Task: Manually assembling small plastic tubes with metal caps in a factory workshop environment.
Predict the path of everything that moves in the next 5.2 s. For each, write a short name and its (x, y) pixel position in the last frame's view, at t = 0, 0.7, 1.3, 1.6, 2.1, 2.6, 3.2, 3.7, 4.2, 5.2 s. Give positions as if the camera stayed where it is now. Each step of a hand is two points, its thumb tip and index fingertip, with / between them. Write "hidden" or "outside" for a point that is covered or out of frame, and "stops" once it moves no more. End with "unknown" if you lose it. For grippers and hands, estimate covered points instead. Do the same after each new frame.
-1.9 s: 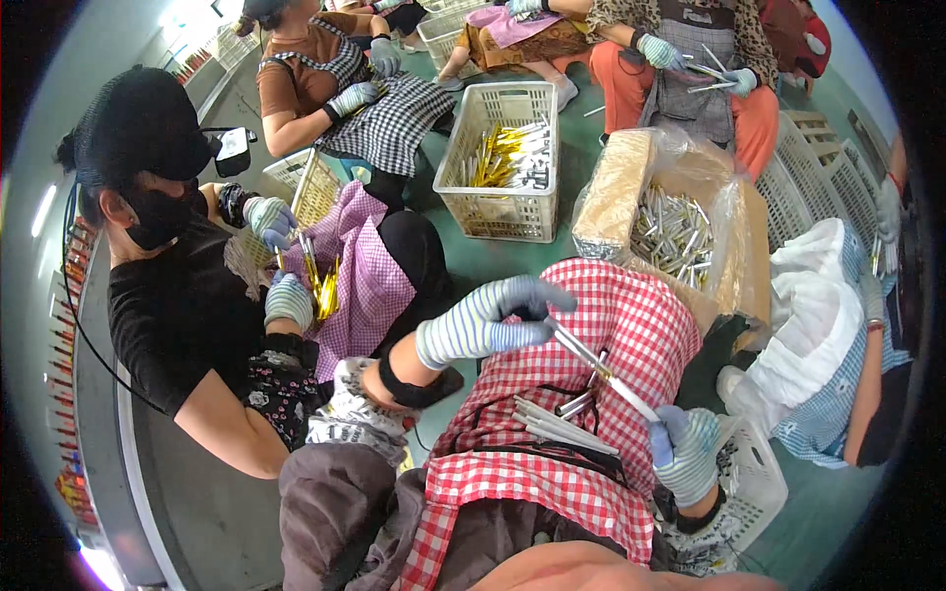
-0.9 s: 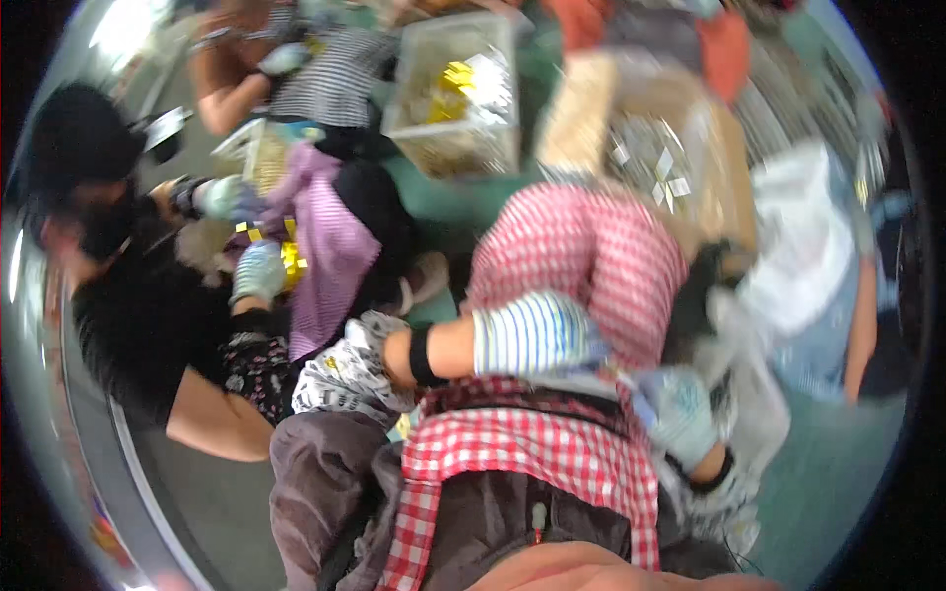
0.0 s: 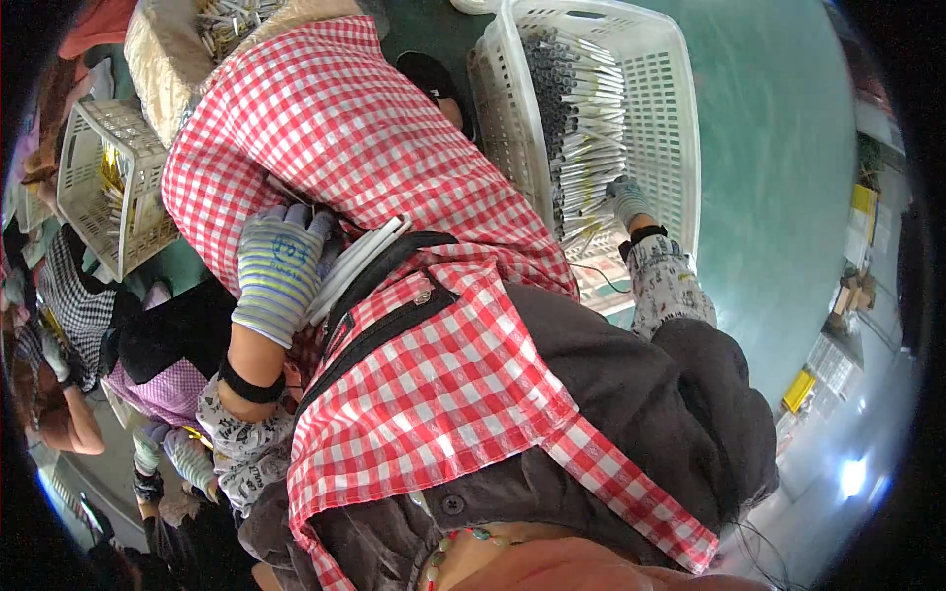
white plastic tube: hidden hidden (318, 327) (261, 310) (287, 360) (311, 385) (401, 318) hidden hidden hidden
silver cap with gold band: hidden (316, 256) (207, 340) (218, 342) (229, 403) (263, 405) (334, 367) hidden hidden hidden
left hand: (327, 247)/(318, 221) (303, 267)/(297, 219) (220, 364)/(202, 341) (218, 368)/(211, 338) (239, 422)/(220, 389) (273, 422)/(243, 394) (316, 380)/(299, 342) (255, 307)/(240, 266) (269, 254)/(280, 229) (259, 291)/(257, 272)
right hand: (609, 192)/(610, 185) (555, 128)/(541, 112) (334, 318)/(331, 292) (296, 310)/(291, 286) (316, 364)/(335, 341) (335, 404)/(371, 363) (394, 338)/(401, 302) (656, 188)/(651, 180) (623, 219)/(623, 207) (336, 338)/(331, 309)

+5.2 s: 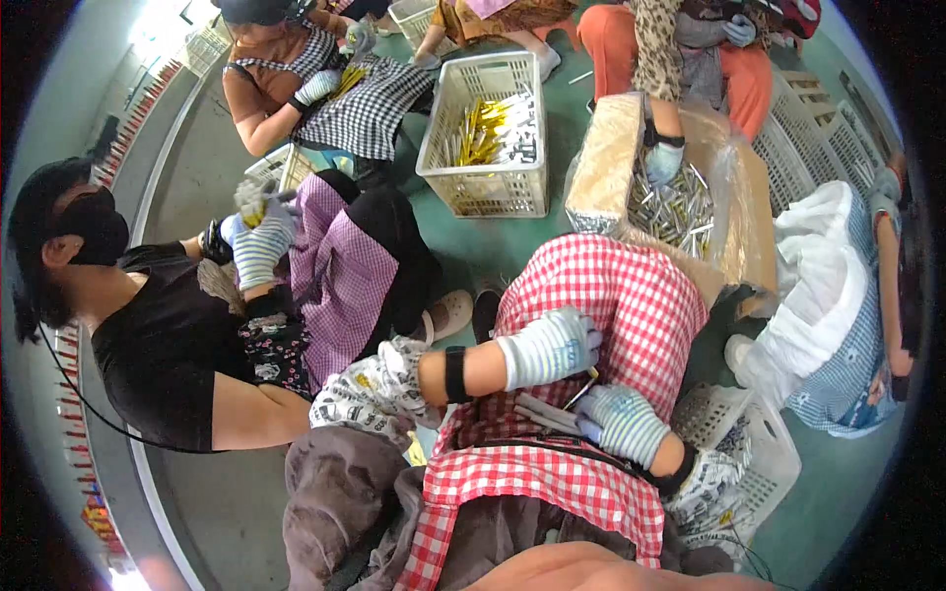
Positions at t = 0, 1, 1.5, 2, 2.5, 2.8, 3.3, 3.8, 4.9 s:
white plastic tube: (553, 411) (613, 370) (618, 407) (625, 408) hidden hidden hidden hidden hidden
silver cap with gold band: hidden (569, 344) (587, 390) hidden hidden hidden hidden hidden hidden
silver cap with gold band: (581, 392) (581, 392) (581, 392) hidden hidden hidden hidden hidden (540, 349)
left hand: (580, 362)/(586, 354) (558, 358)/(576, 333) (563, 386)/(584, 372) (614, 391)/(628, 380) (612, 406)/(628, 398) (613, 409)/(629, 398) (581, 366)/(593, 361) (586, 373)/(594, 367) (528, 358)/(544, 342)
right hand: (580, 422)/(587, 410) (634, 388)/(639, 381) (631, 411)/(624, 412) (635, 412)/(637, 406) (625, 418)/(626, 412) (626, 419)/(621, 412) (705, 482)/(706, 479) (645, 533)/(649, 531) (569, 406)/(575, 401)

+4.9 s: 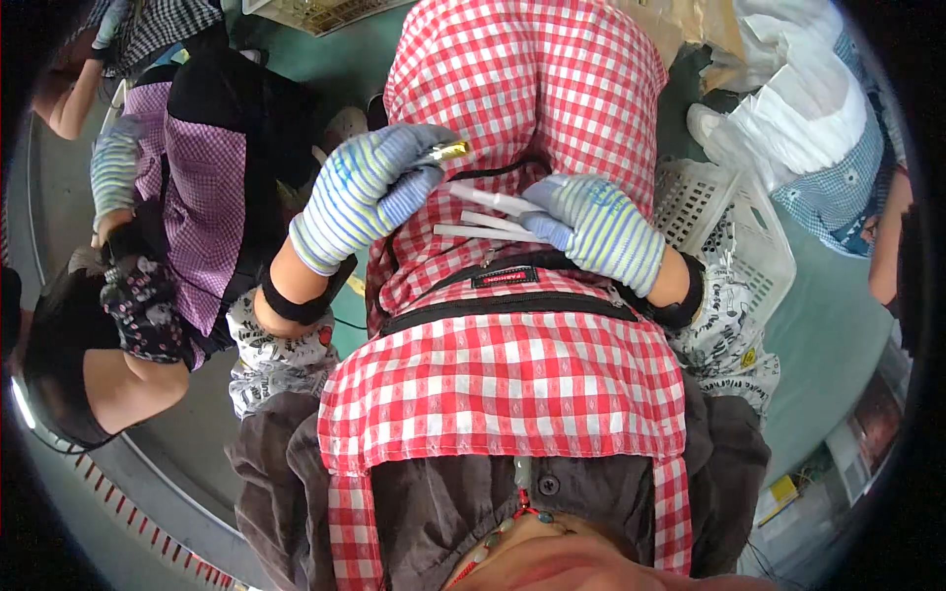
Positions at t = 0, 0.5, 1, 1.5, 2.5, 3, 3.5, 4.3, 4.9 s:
white plastic tube: (500, 201) (561, 157) (597, 272) (598, 186) hidden hidden hidden hidden hidden
silver cap with gold band: (442, 152) (480, 142) (551, 295) (571, 194) hidden hidden hidden hidden hidden
small bunch of white tubes: (491, 229) (491, 229) (491, 229) (491, 229) (491, 229) (567, 287) (574, 154) (596, 144) (631, 110)
left hand: (427, 172)/(446, 138) (463, 167)/(485, 125) (500, 262)/(524, 221) (524, 192)/(519, 159) (539, 249)/(574, 220) (530, 276)/(567, 257) (534, 139)/(531, 126) (546, 131)/(579, 105) (586, 95)/(596, 67)
right hand: (522, 229)/(530, 215) (584, 175)/(587, 149) (608, 285)/(620, 275) (601, 205)/(620, 199) (722, 328)/(725, 325) (707, 277)/(711, 278) (740, 282)/(744, 283) outside (581, 2)/outside

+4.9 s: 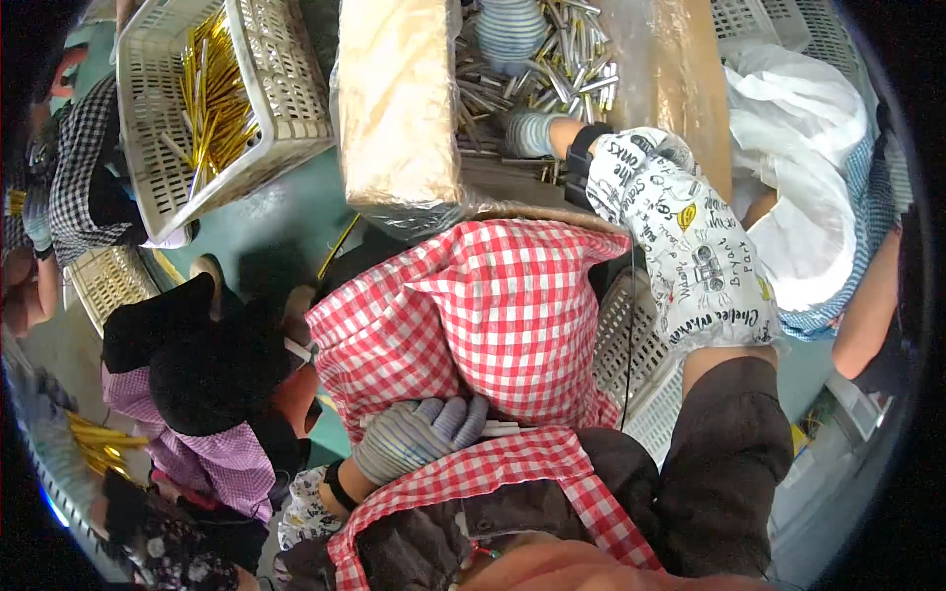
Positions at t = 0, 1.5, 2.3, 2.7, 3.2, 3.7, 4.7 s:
small bunch of white tubes: (498, 428) hidden (488, 480) (448, 473) hidden hidden hidden
large bundle of white tubes: hidden hidden (560, 174) (574, 369) (457, 506) (443, 506) (430, 521)
silver cap with gold band: hidden hidden hidden hidden hidden (431, 457) (348, 447)
left hand: (462, 426)/(472, 393) (464, 449)/(483, 422) (461, 456)/(479, 429) (467, 454)/(482, 431) (422, 514)/(428, 518) (405, 456)/(407, 449) (343, 460)/(333, 438)
right hand: (497, 142)/(489, 130) (510, 158)/(493, 156) (551, 188)/(530, 152) (577, 340)/(544, 256) (448, 491)/(426, 442) (510, 457)/(506, 448) (446, 451)/(429, 443)

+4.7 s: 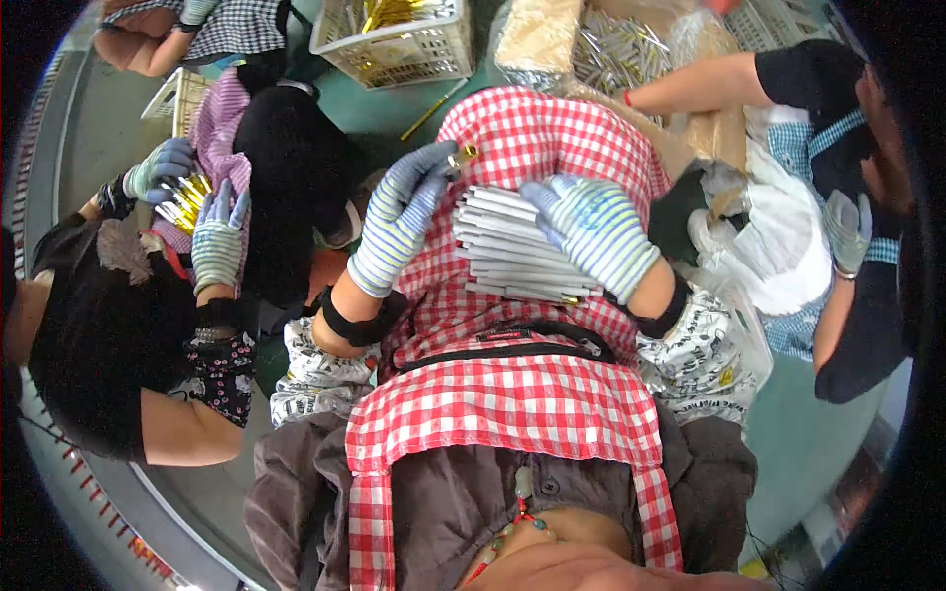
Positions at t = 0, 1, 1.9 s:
silver cap with gold band: (460, 158) (478, 215) (563, 268)
white plastic tube: hidden (635, 223) (721, 282)
left hand: (438, 181)/(446, 150) (471, 241)/(500, 183) (530, 306)/(584, 248)
right hand: (546, 218)/(537, 194) (654, 233)/(644, 211) (739, 286)/(721, 288)

